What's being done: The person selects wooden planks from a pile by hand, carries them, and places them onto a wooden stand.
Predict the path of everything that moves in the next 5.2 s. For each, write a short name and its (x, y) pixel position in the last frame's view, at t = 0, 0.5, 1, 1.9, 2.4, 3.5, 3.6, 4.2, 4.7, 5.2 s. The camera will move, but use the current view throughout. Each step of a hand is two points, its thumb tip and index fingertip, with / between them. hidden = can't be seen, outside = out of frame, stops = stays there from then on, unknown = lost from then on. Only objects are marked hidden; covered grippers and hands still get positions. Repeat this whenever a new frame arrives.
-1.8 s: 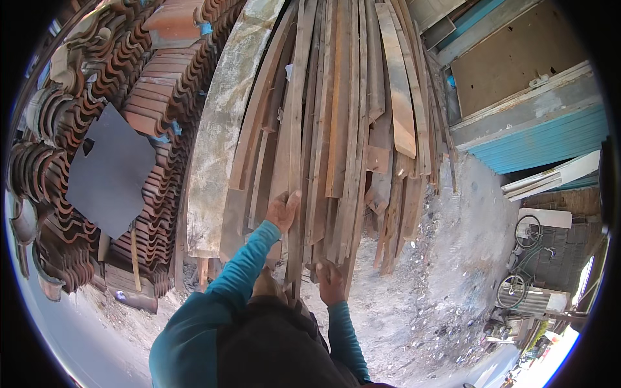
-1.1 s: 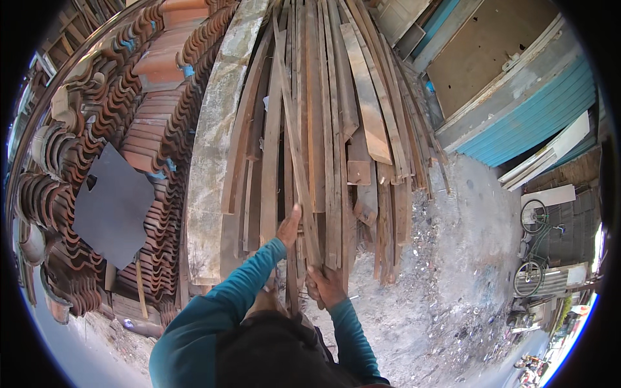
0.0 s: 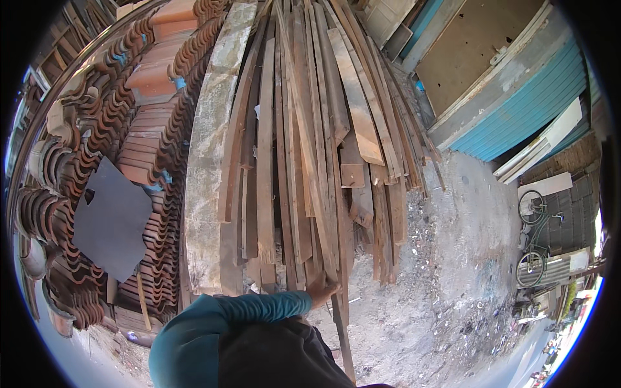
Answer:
thin pale wooden slat: (306, 150) (335, 163) (355, 172) (339, 164) stops
long reddish-brown wooden beam with nails: (236, 121) (236, 121) (234, 147) (251, 109) (257, 115) (245, 156) (256, 149) (263, 139) (297, 155) (253, 150)
left hand: (339, 285)/(335, 279) (343, 280)/(339, 269) (248, 200)/(233, 190) (244, 189)/(241, 187) (243, 197)/(234, 195) (243, 243)/(240, 238) (246, 235)/(245, 233) (214, 252)/(217, 245) (275, 270)/(277, 265) (247, 272)/(251, 267)
right hand: (337, 380)/(343, 382) (328, 365)/(334, 369) (350, 269)/(357, 267) (333, 318)/(335, 316) (337, 318)/(336, 319) (293, 303)/(294, 300) (302, 316)/(303, 312) (366, 335)/(362, 338) (341, 317)/(338, 319) (277, 275)/(271, 279)

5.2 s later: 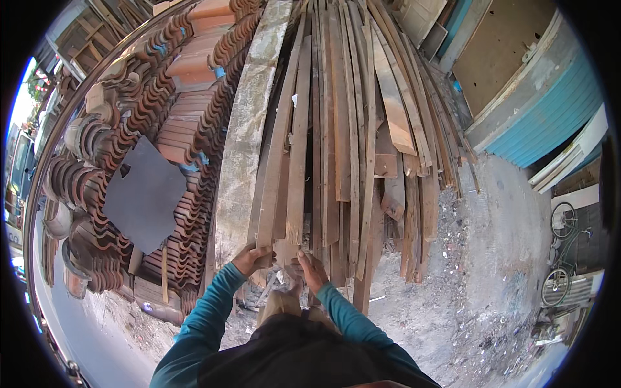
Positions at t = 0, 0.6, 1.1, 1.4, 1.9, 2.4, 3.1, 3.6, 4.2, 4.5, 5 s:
long reddish-brown wooden beam with nails: (282, 121) (276, 116) (276, 114) (281, 85) (277, 94) (283, 118) (282, 122) (298, 112) (367, 93) (380, 104) (397, 122)
left hand: (269, 245)/(274, 242) (282, 256)/(278, 247) (271, 255)/(271, 249) (259, 221)/(260, 205) (273, 229)/(277, 214) (285, 261)/(261, 237) (279, 263)/(254, 240) (297, 255)/(264, 229) (412, 255)/(391, 198) (413, 248)/(387, 213) (427, 222)/(411, 217)
right hand: (299, 254)/(294, 259) (267, 242)/(269, 243) (257, 240)/(258, 238) (264, 194)/(252, 197) (262, 191)/(260, 197) (273, 239)/(271, 238) (270, 241)/(267, 243) (285, 232)/(279, 232) (409, 190)/(382, 188) (419, 193)/(393, 194) (418, 203)/(402, 208)

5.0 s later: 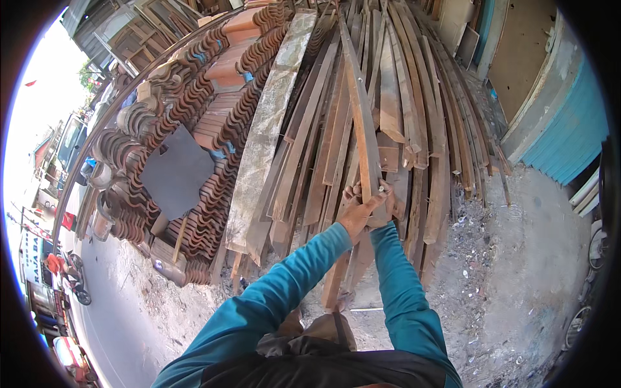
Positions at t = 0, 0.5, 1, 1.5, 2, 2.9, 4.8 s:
long reddish-brown wooden beam with nails: (358, 97) (333, 99) (349, 143) (367, 180) (354, 192) (366, 185) hidden
left hand: (380, 193)/(375, 194) (366, 209)/(356, 197) (387, 278)/(365, 265) (384, 317)/(370, 306) (193, 322)/(187, 307) outside outside
right hand: (385, 179)/(364, 182) (366, 177)/(351, 181) (383, 248)/(367, 252) (401, 287)/(388, 287) (385, 231)/(376, 230) (372, 214)/(354, 225) (370, 354)/(371, 351)

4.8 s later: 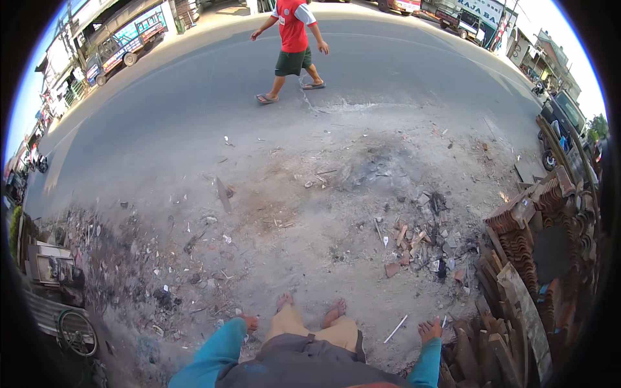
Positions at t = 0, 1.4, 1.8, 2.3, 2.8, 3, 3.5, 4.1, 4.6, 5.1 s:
long reddish-brown wooden beam with nails: hidden (516, 364) (516, 364) (517, 360) (518, 345) (518, 337) (537, 325) (545, 334) (533, 339) (530, 314)
left hand: (257, 317)/(257, 322) (303, 283)/(298, 283) (321, 274)/(315, 276) (371, 266)/(362, 265) (340, 233)/(332, 234) (353, 228)/(347, 233) (487, 277)/(481, 273) (480, 310)/(471, 304) (472, 307)/(483, 302) (443, 254)/(458, 253)
right hand: (442, 322)/(431, 319) (479, 359)/(469, 355) (489, 368)/(481, 362) (497, 356)/(489, 350) (497, 315)/(486, 312) (490, 319)/(479, 316) (489, 320)/(480, 313) (480, 358)/(473, 345) (504, 348)/(501, 336) (491, 315)/(483, 303)

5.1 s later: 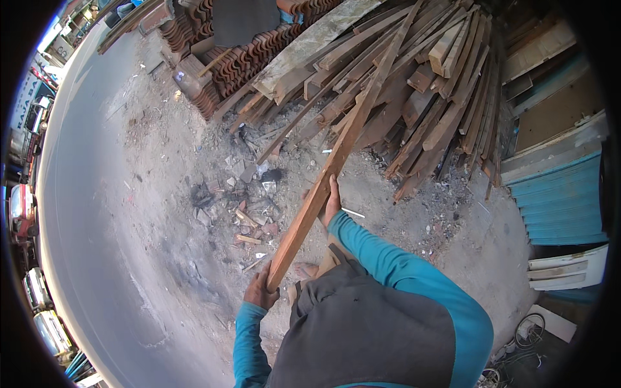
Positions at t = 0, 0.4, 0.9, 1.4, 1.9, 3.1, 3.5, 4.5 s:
long reddish-brown wooden beam with nails: (354, 126) (352, 108) (377, 58) (385, 46) (380, 39) (333, 57) (330, 51) (104, 113)
left hand: (276, 290)/(267, 263) (271, 284)/(259, 259) (308, 244)/(282, 222) (292, 237)/(281, 215) (287, 241)/(276, 222) (238, 258)/(227, 240) (224, 255)/(213, 242) (141, 257)/(131, 257)
right hand: (340, 176)/(321, 182) (390, 124)/(380, 134) (384, 74)/(383, 83) (393, 60)/(391, 69) (390, 53)/(377, 60) (387, 47)/(370, 54) (385, 41)/(365, 46) outside/(128, 14)

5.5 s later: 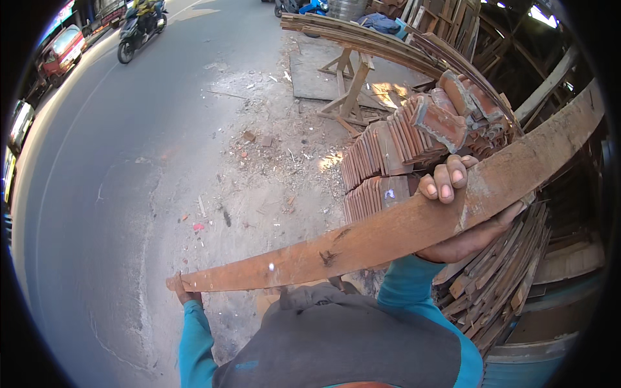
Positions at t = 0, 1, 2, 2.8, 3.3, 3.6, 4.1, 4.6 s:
long reddish-brown wooden beam with nails: (417, 221) (296, 12) outside outside outside (347, 7) (353, 13) (358, 11)
left hand: (176, 275)/(178, 271) (169, 113)/(169, 117) (207, 24)/(198, 23) (220, 5)/outside outside (294, 7)/(294, 3) (329, 16)/(327, 13) (334, 20)/(334, 19)
right hand: (519, 207)/(480, 155) (311, 8)/(291, 5) (346, 13)/(335, 11) (357, 9)/(350, 9) (374, 17)/(368, 18) (371, 20)/(373, 25) (360, 35)/(370, 36) (362, 36)/(371, 38)

